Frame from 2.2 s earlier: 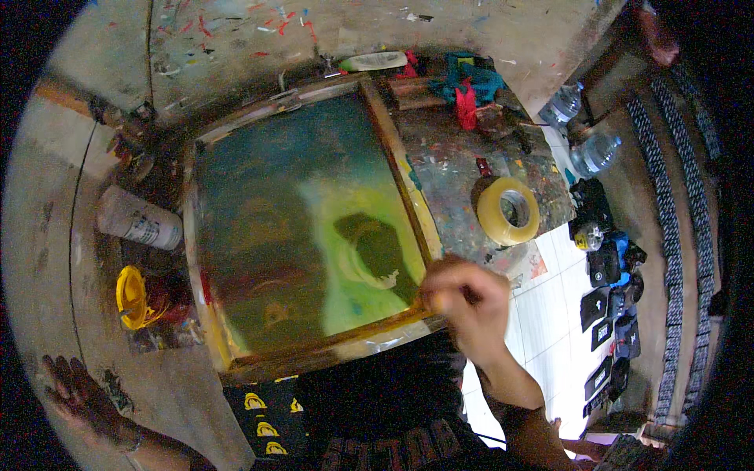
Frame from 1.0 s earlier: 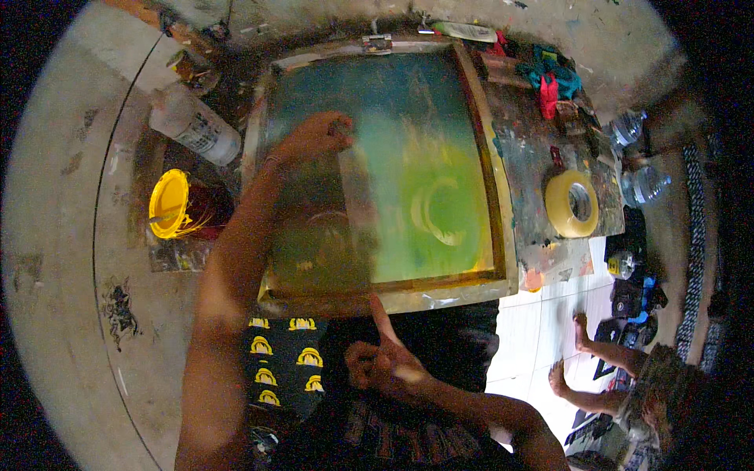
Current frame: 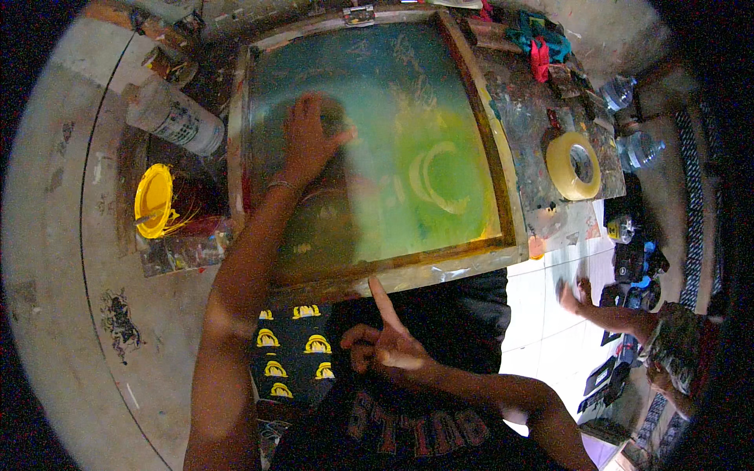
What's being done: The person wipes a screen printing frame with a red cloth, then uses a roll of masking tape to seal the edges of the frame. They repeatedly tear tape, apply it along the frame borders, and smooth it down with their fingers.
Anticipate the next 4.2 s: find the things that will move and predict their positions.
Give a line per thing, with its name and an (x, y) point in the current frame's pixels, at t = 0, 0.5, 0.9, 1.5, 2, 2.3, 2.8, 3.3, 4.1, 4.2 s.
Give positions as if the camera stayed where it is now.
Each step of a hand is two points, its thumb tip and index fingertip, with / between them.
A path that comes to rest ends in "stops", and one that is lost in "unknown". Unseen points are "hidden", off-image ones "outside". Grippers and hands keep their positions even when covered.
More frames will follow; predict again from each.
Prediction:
left hand: (353, 137)/(324, 96) (389, 261)/(369, 182) (384, 374)/(411, 316) outside/(477, 462) (506, 466)/(525, 460) (460, 464)/(493, 455) (472, 406)/(483, 413) (492, 358)/(501, 357) (514, 326)/(516, 315) (510, 283)/(510, 271)
right hand: (378, 355)/(373, 281) (342, 397)/(326, 333) (415, 359)/(400, 333) (443, 327)/(427, 297) (450, 325)/(440, 294) (449, 335)/(438, 299) (455, 326)/(445, 292) (462, 318)/(449, 283) (569, 190)/(585, 166) (569, 190)/(586, 164)

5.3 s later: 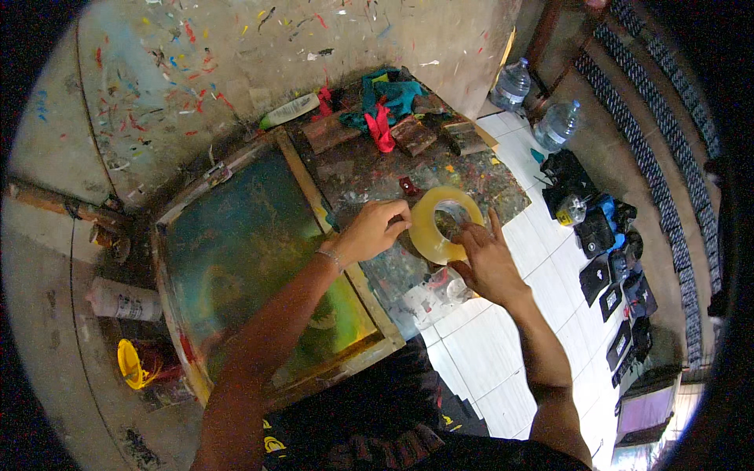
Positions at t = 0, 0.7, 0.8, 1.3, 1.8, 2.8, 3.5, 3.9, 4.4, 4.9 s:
roll of clear yellowish tape: (447, 224) (441, 394) (439, 395) (417, 399) (451, 411) (435, 232) stops
left hand: (408, 225)/(407, 218) (257, 350)/(254, 345) (253, 374)/(250, 367) (122, 439)/(122, 438) unknown
right hand: (454, 265)/(457, 239) (446, 420)/(422, 376) (443, 419)/(423, 374) (433, 447)/(411, 438) (473, 412)/(477, 392) (340, 391)/(344, 361) (264, 426)/(256, 380) (292, 432)/(282, 392) (285, 442)/(284, 397) (288, 439)/(278, 392)

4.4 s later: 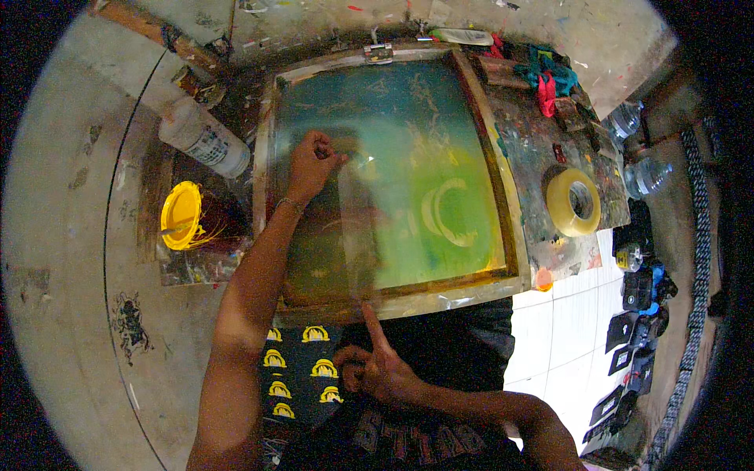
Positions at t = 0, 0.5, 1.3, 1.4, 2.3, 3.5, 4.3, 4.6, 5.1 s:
roll of clear yellowish tape: (574, 201) (574, 201) (574, 201) (574, 201) (574, 201) (581, 276) (602, 332) (575, 340) (585, 204)
left hand: (345, 157)/(327, 141) (365, 247)/(328, 180) (367, 286)/(342, 215) (370, 266)/(343, 200) (375, 226)/(375, 179) (544, 219)/(542, 213) (106, 438)/(99, 422) (79, 392)/(89, 383) (93, 332)/(110, 339)
right hand: (359, 365)/(363, 311) (377, 362)/(363, 303) (325, 403)/(313, 361) (329, 401)/(315, 369) (402, 344)/(395, 328) (575, 316)/(590, 264) (597, 416)/(605, 394) (594, 363)/(594, 345) (559, 213)/(572, 181)

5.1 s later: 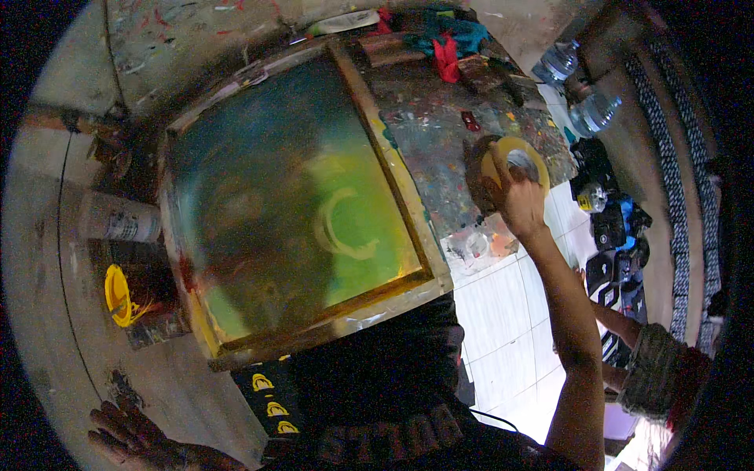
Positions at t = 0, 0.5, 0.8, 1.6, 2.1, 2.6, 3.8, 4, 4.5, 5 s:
left hand: (84, 421)/(96, 423) (108, 425)/(117, 426) (116, 408)/(123, 408) (256, 323)/(254, 326) (272, 329)/(263, 333) (294, 317)/(296, 306) (287, 304)/(286, 305) (289, 287)/(289, 276) (469, 173)/(478, 153) (475, 159)/(475, 155)
right hand: (488, 187)/(495, 148) (494, 444)/(486, 435) (417, 428)/(419, 412) (379, 285)/(397, 280) (380, 290)/(393, 282) (348, 302)/(340, 293) (380, 274)/(379, 265) (459, 280)/(451, 271) (503, 232)/(503, 222) (493, 217)/(505, 189)

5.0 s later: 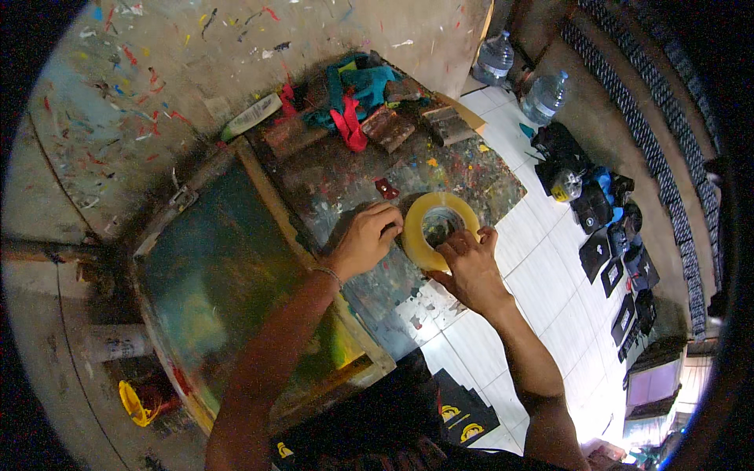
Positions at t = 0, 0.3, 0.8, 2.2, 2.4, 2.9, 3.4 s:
roll of clear yellowish tape: (441, 231) (438, 260) (463, 330) (477, 345) (483, 341) (468, 364) outside
left hand: (398, 227)/(396, 223) (394, 253)/(398, 245) (270, 314)/(272, 299) (422, 324)/(418, 321) (364, 327)/(360, 325) (265, 373)/(258, 369) unknown
right hand: (435, 276)/(442, 244) (438, 311)/(454, 270) (450, 361)/(462, 320) (492, 409)/(494, 368) (477, 384)/(494, 338) (435, 394)/(441, 334) outside

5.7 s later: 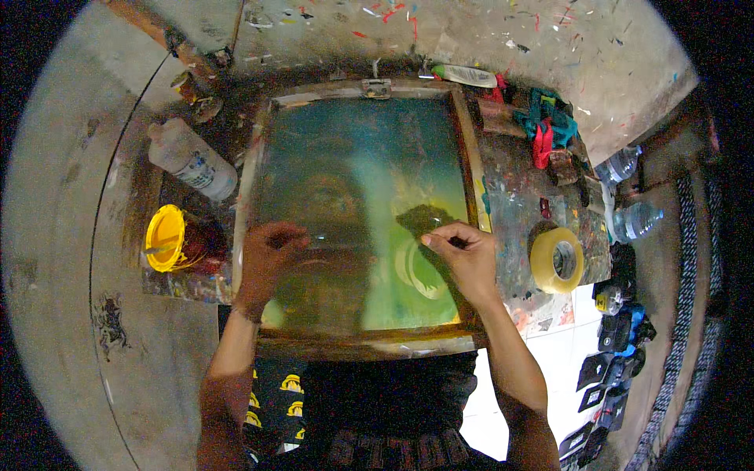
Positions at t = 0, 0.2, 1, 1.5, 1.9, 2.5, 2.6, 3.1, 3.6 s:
roll of clear yellowish tape: (557, 259) (557, 259) (557, 259) (557, 259) (557, 259) (557, 259) (557, 259) (552, 282) (556, 357)
left hand: (305, 243)/(301, 232) (317, 234)/(309, 218) (320, 237)/(309, 223) (331, 234)/(317, 232) (315, 222)/(302, 229) (514, 244)/(528, 218) (524, 244)/(539, 225) (542, 248)/(540, 244) (246, 259)/(232, 258)
right hand: (430, 240)/(430, 237) (425, 232)/(426, 232) (417, 234)/(426, 234) (411, 231)/(428, 231) (420, 208)/(432, 217) (540, 288)/(549, 285) (536, 290)/(554, 277) (543, 310)/(562, 287) (539, 406)/(541, 380)

